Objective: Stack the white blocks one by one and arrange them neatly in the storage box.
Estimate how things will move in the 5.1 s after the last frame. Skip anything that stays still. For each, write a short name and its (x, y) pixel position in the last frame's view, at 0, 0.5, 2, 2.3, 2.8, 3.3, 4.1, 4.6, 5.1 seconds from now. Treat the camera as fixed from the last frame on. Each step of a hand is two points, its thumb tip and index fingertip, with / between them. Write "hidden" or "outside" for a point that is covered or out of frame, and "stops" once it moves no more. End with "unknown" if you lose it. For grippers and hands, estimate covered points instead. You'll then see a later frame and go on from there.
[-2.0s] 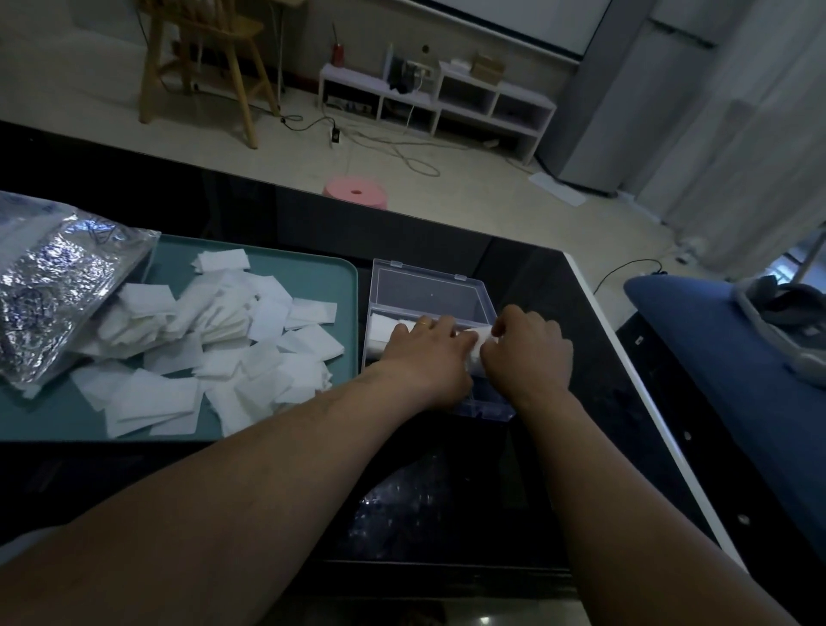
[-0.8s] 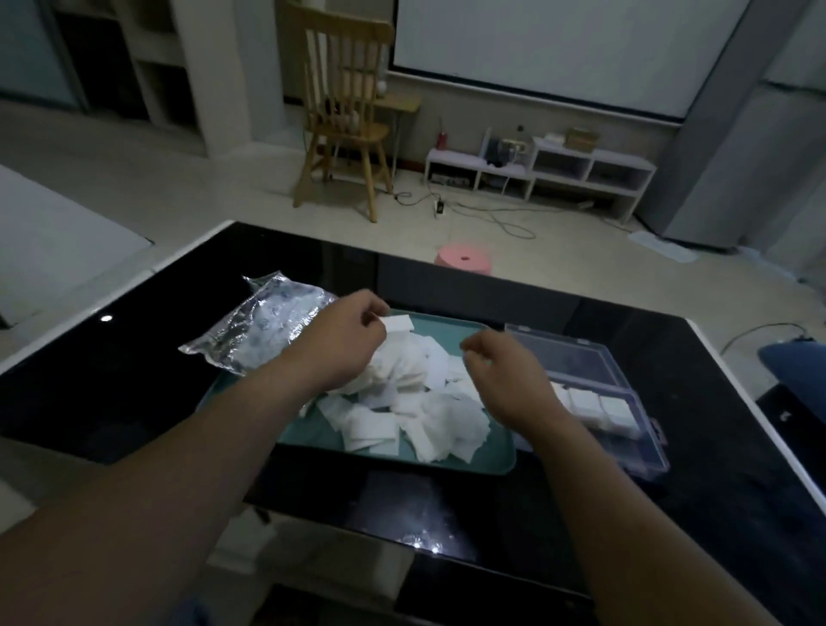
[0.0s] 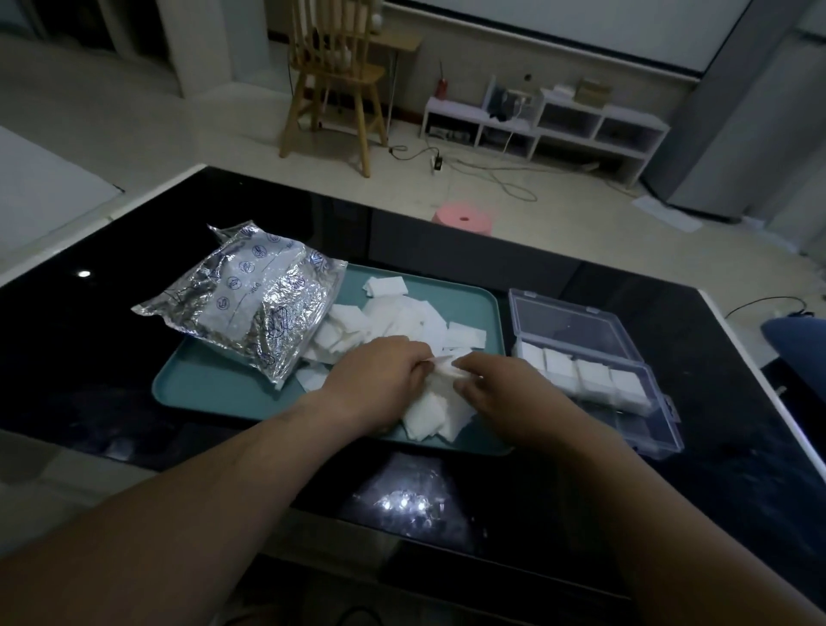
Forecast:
stack of white square pads: (439, 369) (420, 316) hidden (437, 332) (439, 341) (431, 354) (442, 378) (427, 351) (426, 358)
left hand: (428, 361)/(420, 374) (423, 340)/(438, 337) (456, 302)/(459, 309) (432, 299)/(445, 302) (441, 309)/(459, 313) (442, 323)/(459, 341) (459, 307)/(474, 331) (428, 296)/(469, 331) (429, 309)/(462, 334)
right hand: (458, 378)/(457, 373) (496, 327)/(487, 324) (441, 328)/(446, 334) (461, 336)/(463, 346) (469, 335)/(459, 314) (465, 344)/(444, 324) (451, 337)/(454, 347) (420, 379)/(445, 353) (412, 396)/(442, 359)

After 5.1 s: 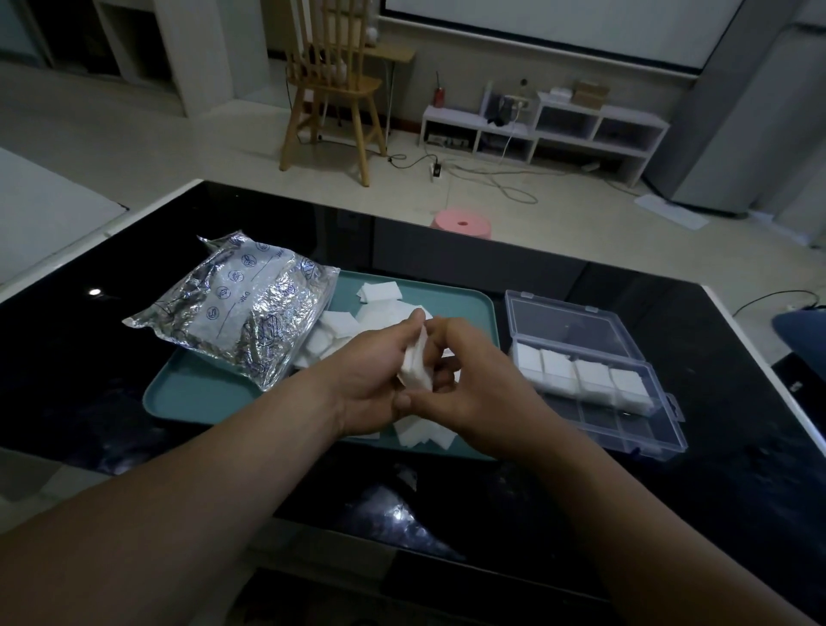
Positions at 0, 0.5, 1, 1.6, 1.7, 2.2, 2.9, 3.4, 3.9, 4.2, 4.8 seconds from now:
stack of white square pads: (416, 361) (418, 361) (371, 346) (373, 354) (375, 322) (437, 371) (448, 385) (443, 384) (437, 382) (451, 362) (463, 373)
left hand: (418, 312)/(453, 336) (426, 296)/(455, 337) (392, 312)/(390, 322) (398, 312)/(400, 327) (405, 308)/(403, 320) (458, 321)/(477, 343) (462, 322)/(486, 363) (447, 321)/(479, 363) (433, 320)/(471, 356) (445, 350)/(477, 346) (452, 354)/(479, 336)
right hand: (400, 400)/(430, 362) (406, 387)/(429, 360) (430, 405)/(435, 379) (423, 386)/(432, 380) (437, 361)/(447, 361) (439, 380)/(453, 356) (424, 420)/(457, 378) (417, 421)/(454, 380) (419, 420)/(453, 387) (453, 360)/(463, 361) (468, 358)/(470, 372)

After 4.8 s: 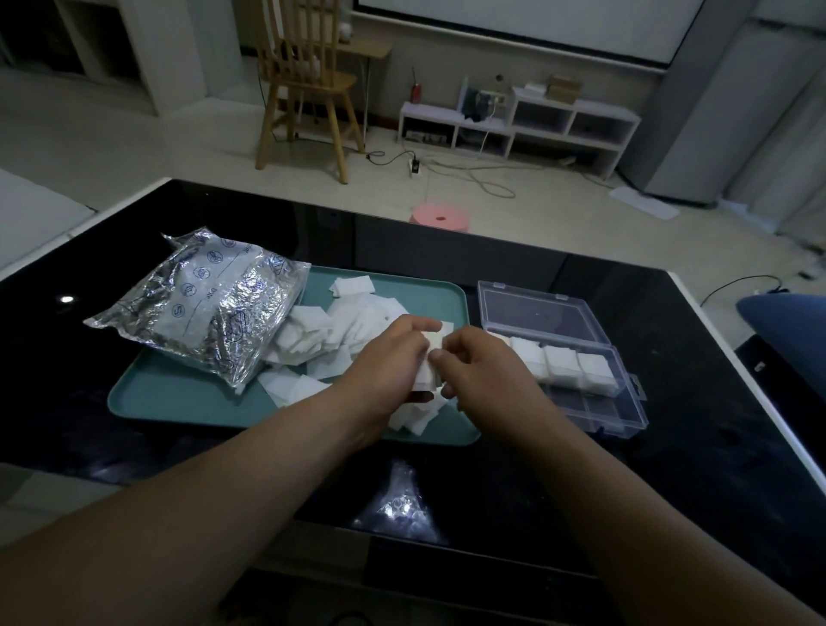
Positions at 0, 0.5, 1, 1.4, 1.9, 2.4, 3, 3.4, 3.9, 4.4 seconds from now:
stack of white square pads: (430, 360) (474, 330) (512, 379) (500, 385) (503, 390) (498, 376) stops
stack of white square pads: hidden hidden hidden hidden hidden hidden hidden (362, 342) (370, 330) (368, 284)
left hand: (419, 342)/(445, 324) (467, 321)/(474, 288) (498, 386)/(499, 345) (497, 393)/(509, 371) (492, 399)/(501, 384) (436, 351)/(451, 324) (330, 355)/(324, 294) (369, 366)/(367, 322) (365, 355)/(357, 333) (367, 282)/(362, 300)
right hand: (435, 345)/(437, 359) (480, 333)/(478, 344) (527, 369)/(533, 362) (516, 378)/(523, 379) (513, 361)/(512, 385) (509, 320)/(495, 344) (363, 345)/(356, 291) (378, 355)/(366, 312) (427, 335)/(412, 317) (408, 416)/(414, 385)

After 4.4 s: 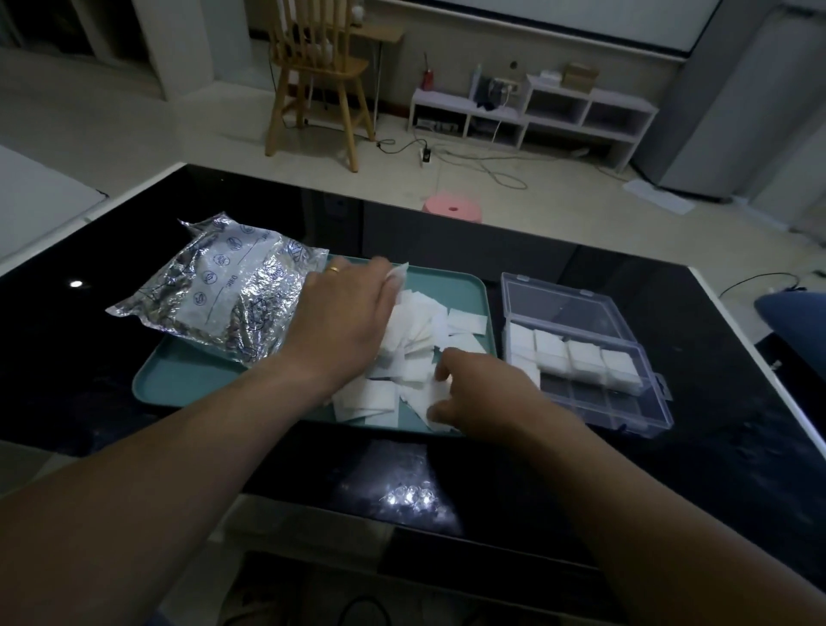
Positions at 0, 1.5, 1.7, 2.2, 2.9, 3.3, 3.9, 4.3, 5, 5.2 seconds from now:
stack of white square pads: (395, 275) (400, 355) (399, 355) (410, 345) (415, 338) (429, 345) (432, 345) (430, 332) (403, 336) (408, 340)
left hand: (395, 272)/(388, 291) (428, 333)/(430, 312) (424, 339)/(430, 315) (444, 359)/(444, 338) (454, 337)/(431, 336) (450, 346)/(442, 311) (435, 339)/(436, 316) (444, 326)/(433, 303) (426, 304)/(429, 302) (433, 280)/(436, 298)
right hand: (431, 409)/(436, 378) (458, 385)/(464, 370) (444, 379)/(469, 378) (465, 322)/(471, 345) (454, 346)/(429, 348) (461, 344)/(448, 352) (445, 314)/(422, 344) (437, 334)/(433, 344) (471, 308)/(460, 314) (456, 318)/(451, 324)

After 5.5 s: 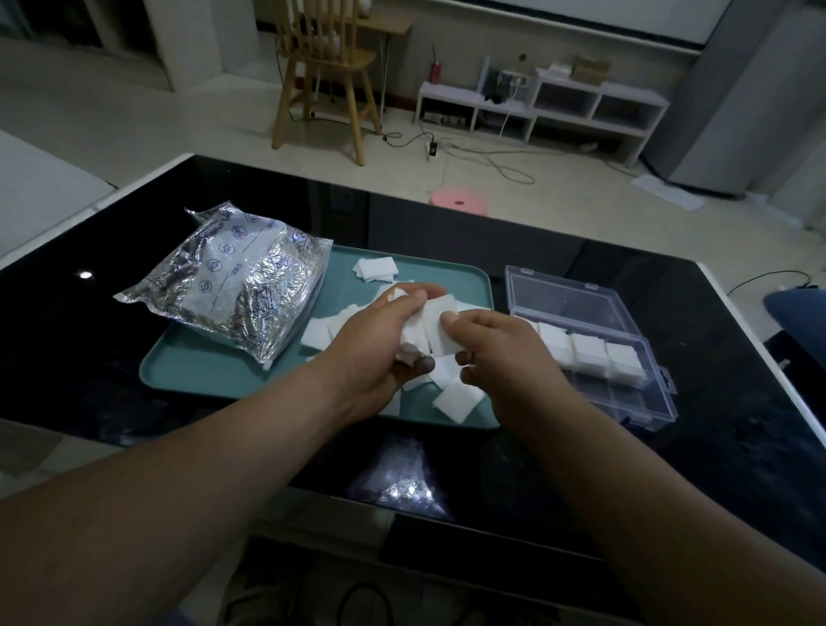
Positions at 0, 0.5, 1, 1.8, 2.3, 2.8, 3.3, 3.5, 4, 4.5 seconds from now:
stack of white square pads: (423, 325) (431, 334) (432, 350) (436, 353) (478, 354) (533, 339) (611, 351) (582, 373) (574, 387) (570, 382)
left hand: (422, 294)/(444, 290) (436, 275)/(461, 293) (432, 286)/(475, 324) (446, 292)/(490, 330) (464, 314)/(499, 335) (508, 328)/(524, 316) (542, 359)/(546, 360) (541, 365)/(530, 377) (555, 381)/(550, 376) (421, 313)/(426, 301)
right hand: (445, 317)/(440, 336) (442, 311)/(442, 330) (418, 373)/(446, 347) (421, 382)/(450, 346) (490, 343)/(496, 342) (521, 342)/(535, 344) (607, 355)/(620, 355) (579, 374)/(589, 378) (572, 382)/(577, 395) (475, 305)/(476, 315)

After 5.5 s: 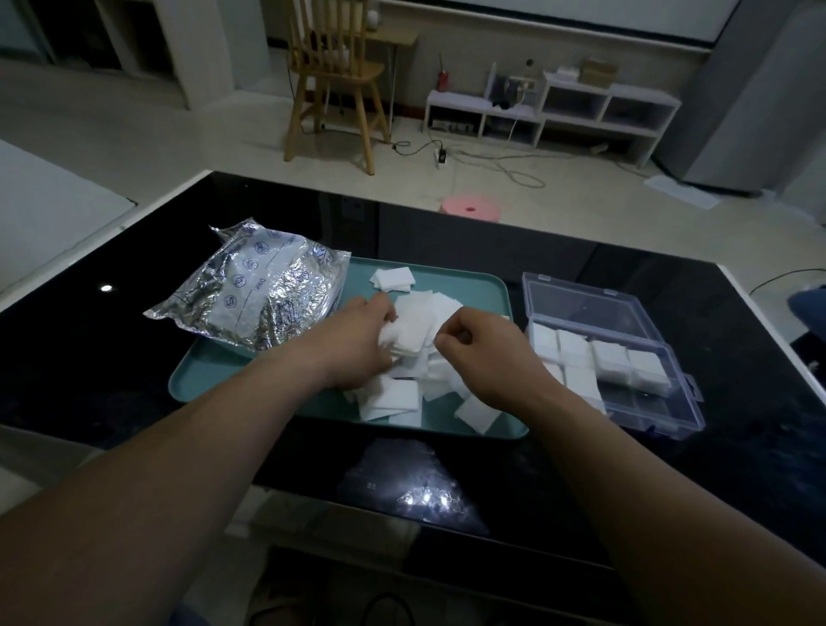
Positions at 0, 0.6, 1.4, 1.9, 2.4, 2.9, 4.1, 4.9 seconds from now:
stack of white square pads: (408, 330) (434, 320) (437, 336) (432, 337) (433, 342) (435, 348) (443, 343) (587, 341)
left hand: (393, 356)/(393, 321) (435, 318)/(453, 304) (435, 299)/(474, 320) (440, 292)/(464, 315) (442, 282)/(479, 325) (436, 291)/(476, 328) (442, 323)/(465, 323) (581, 339)/(584, 313)
right hand: (444, 333)/(441, 342) (458, 309)/(457, 312) (465, 313)/(459, 322) (422, 367)/(448, 340) (419, 379)/(450, 342) (413, 383)/(448, 341) (462, 337)/(460, 351) (595, 342)/(607, 335)

